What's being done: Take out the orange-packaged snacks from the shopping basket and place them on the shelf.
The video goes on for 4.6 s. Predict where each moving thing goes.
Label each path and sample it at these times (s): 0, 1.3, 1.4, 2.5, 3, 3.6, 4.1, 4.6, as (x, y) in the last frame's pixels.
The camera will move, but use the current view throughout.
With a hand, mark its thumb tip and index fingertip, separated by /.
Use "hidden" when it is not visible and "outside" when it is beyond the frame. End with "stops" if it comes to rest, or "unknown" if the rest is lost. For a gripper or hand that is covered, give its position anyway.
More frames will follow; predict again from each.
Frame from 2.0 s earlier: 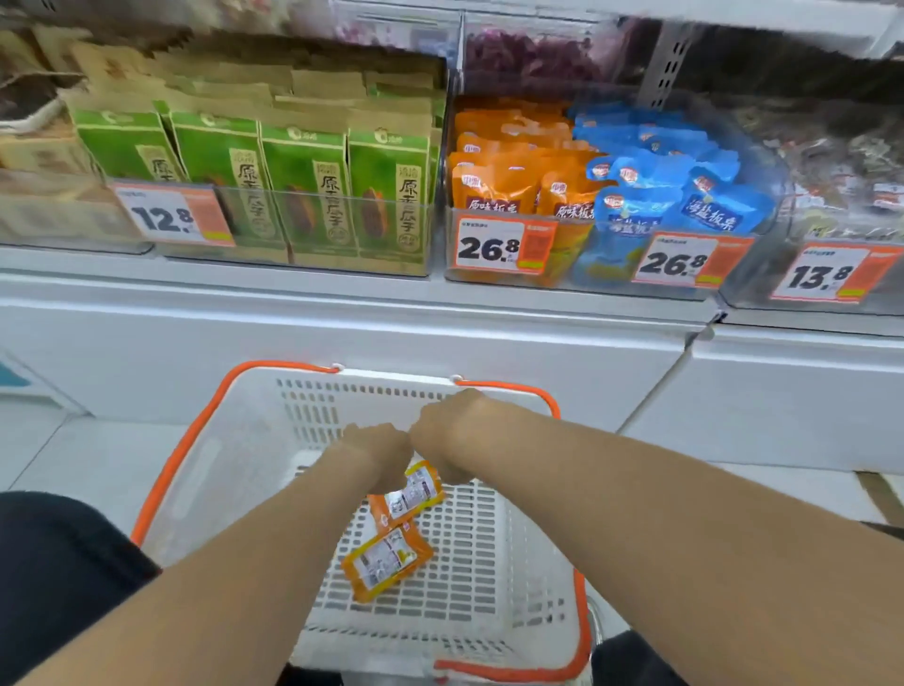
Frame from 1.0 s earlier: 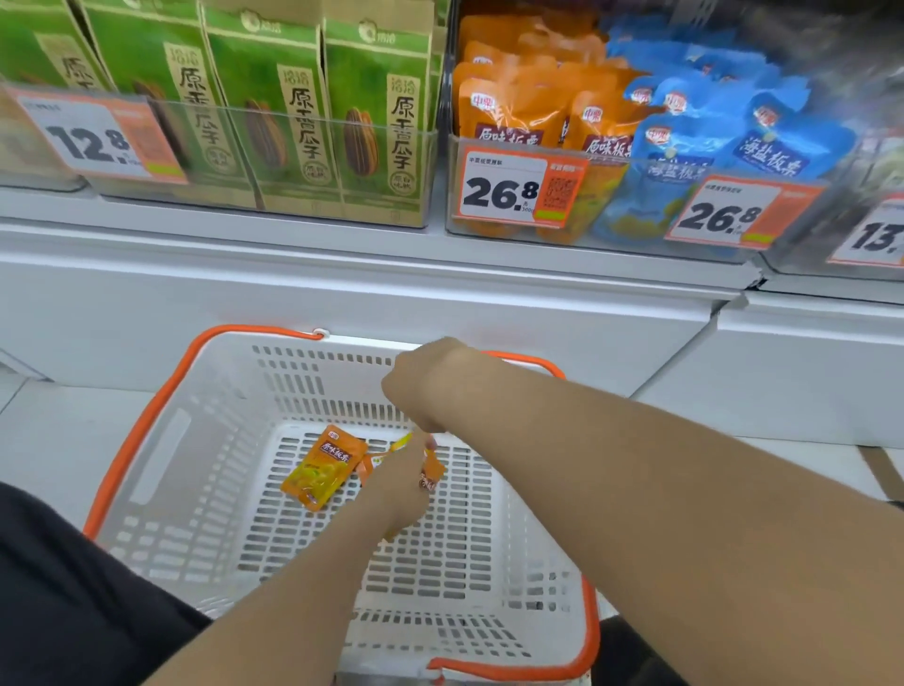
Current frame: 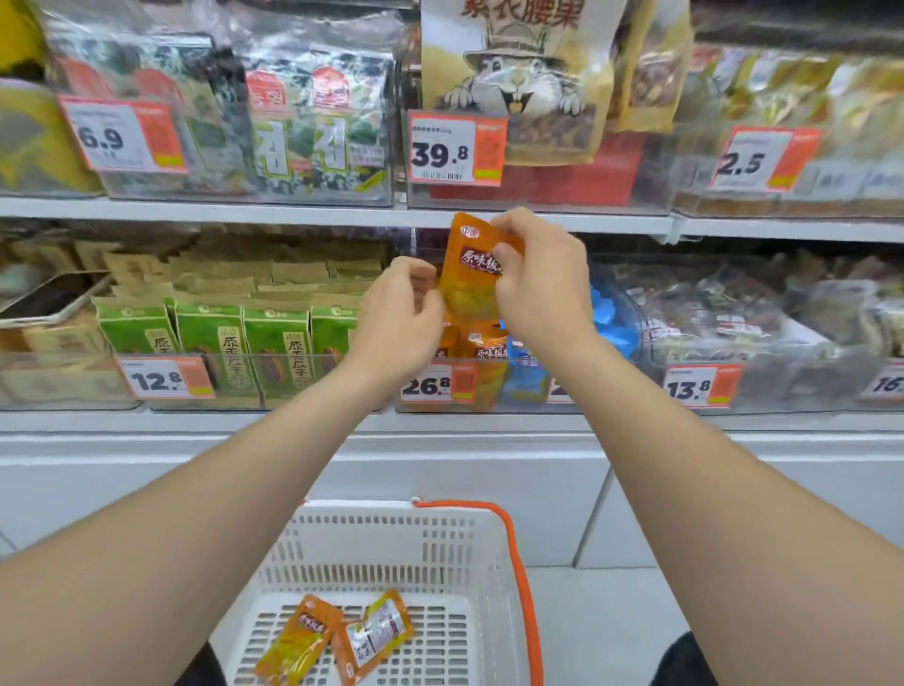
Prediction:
orange snack packet: (476, 269) (486, 328) (488, 327) (501, 326) stops
orange snack packet: (373, 636) (373, 636) (373, 636) (373, 636) (368, 599) (362, 547) (425, 394) (469, 292)
left hand: (433, 290)/(436, 271) (476, 328)/(479, 330) (479, 329)/(479, 327) (344, 513)/(340, 514) unknown
right hand: (507, 247)/(489, 228) (522, 325)/(501, 318) (526, 326)/(503, 324) (382, 581)/(377, 570) unknown

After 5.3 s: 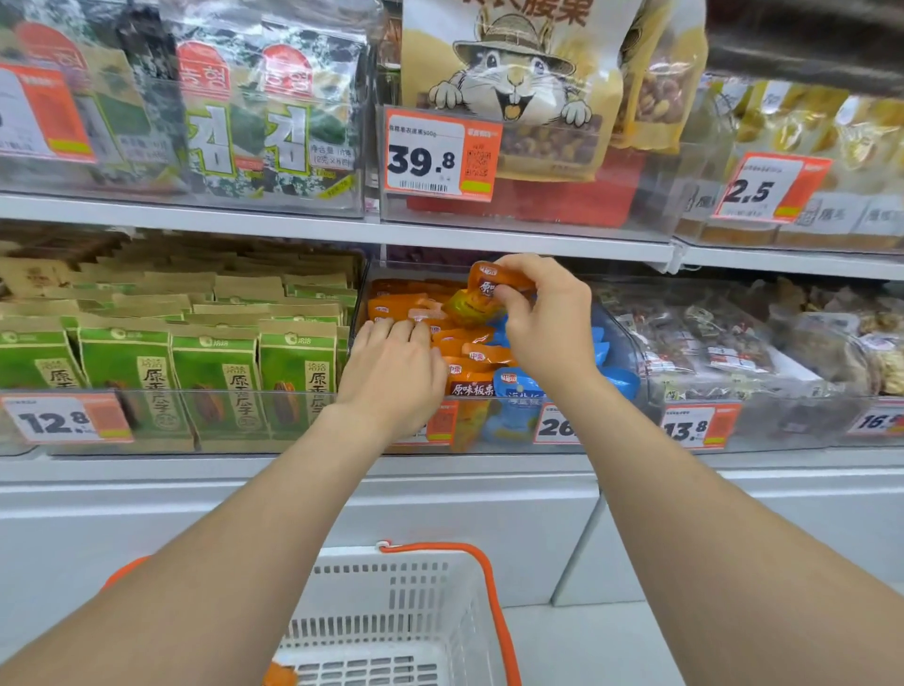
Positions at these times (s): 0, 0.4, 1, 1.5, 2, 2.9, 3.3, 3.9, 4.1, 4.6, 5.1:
orange snack packet: (483, 294) (457, 299) (425, 332) hidden hidden hidden hidden hidden hidden hidden hidden
orange snack packet: (280, 676) (280, 676) (280, 676) (280, 676) (280, 676) outside (278, 662) (347, 479) (374, 405) (446, 328) (490, 282)
left hand: (433, 349)/(417, 339) (432, 346)/(410, 355) (427, 358)/(427, 332) (333, 399)/(300, 428) (209, 554)/(227, 559) (237, 549)/(267, 552) (216, 563)/(241, 567) (338, 517)/(333, 475) (368, 414)/(370, 410) (436, 343)/(400, 314) (438, 357)/(433, 325)
right hand: (507, 287)/(495, 269) (481, 283)/(469, 266) (440, 335)/(423, 347) (360, 426)/(375, 436) (258, 610)/(250, 605) outside (268, 644)/(281, 632) (399, 437)/(375, 478) (416, 368)/(410, 424) (487, 294)/(474, 283) (533, 274)/(529, 277)

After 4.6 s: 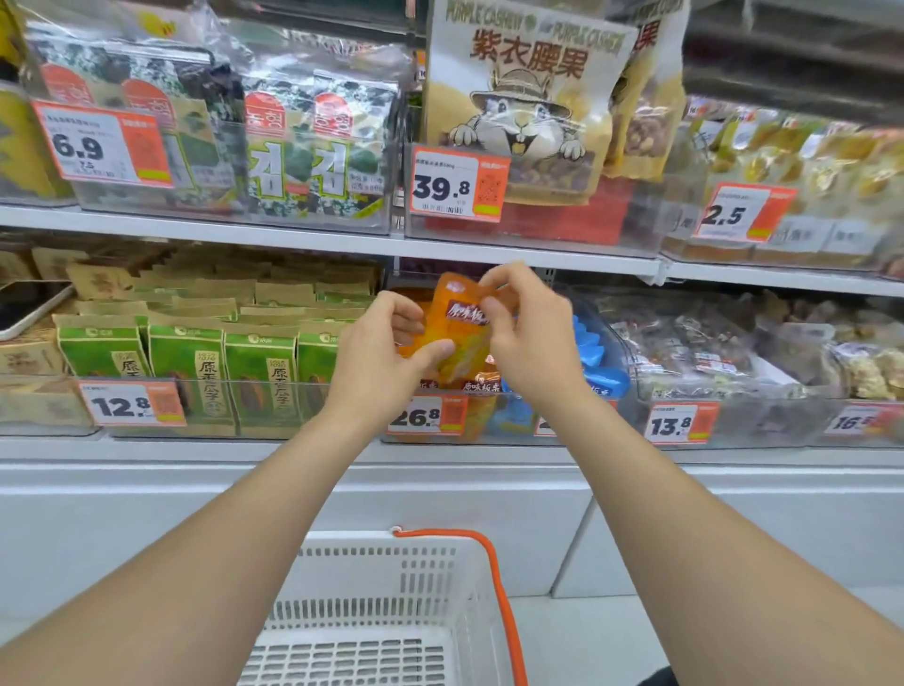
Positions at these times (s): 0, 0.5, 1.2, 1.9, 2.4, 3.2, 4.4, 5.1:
orange snack packet: (458, 331) (497, 291) (467, 292) (439, 306) (432, 319) (424, 313) hidden hidden
left hand: (451, 342)/(420, 317) (451, 356)/(446, 329) (482, 352)/(434, 341) (465, 358)/(430, 358) (459, 366)/(431, 355) (441, 366)/(417, 332) (537, 375)/(553, 361) (522, 363)/(506, 334)
right hand: (494, 301)/(484, 292) (535, 285)/(531, 288) (503, 288)/(504, 291) (478, 310)/(460, 292) (466, 324)/(441, 306) (461, 323)/(442, 317) (607, 377)/(570, 353) (535, 339)/(536, 323)

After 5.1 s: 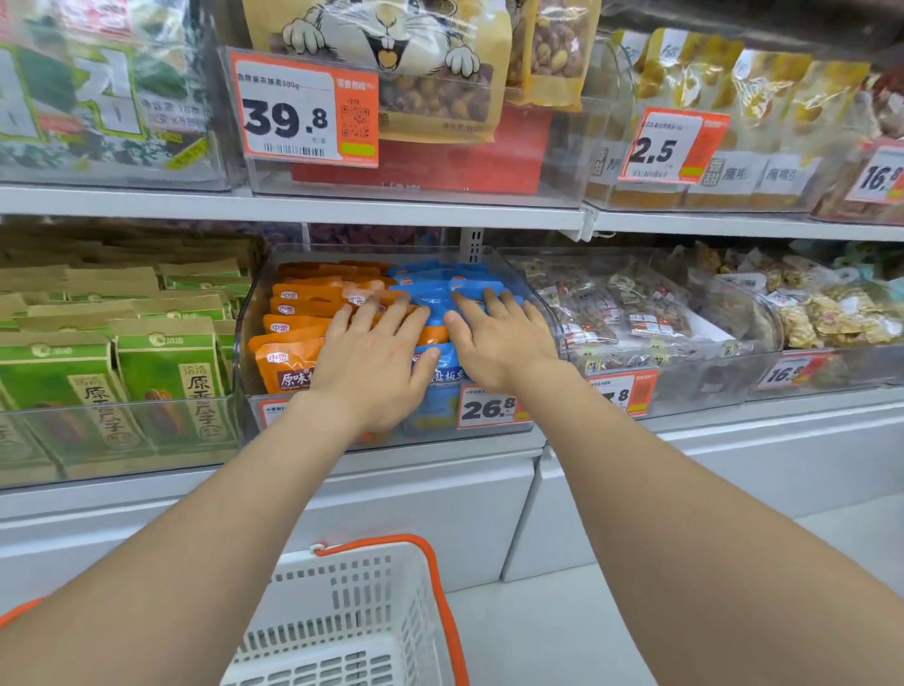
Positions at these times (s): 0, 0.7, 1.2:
left hand: (434, 346)/(418, 311) (60, 326)/(17, 249) (114, 333)/(101, 284)
right hand: (452, 314)/(455, 295) (213, 341)/(203, 284) (171, 349)/(196, 275)

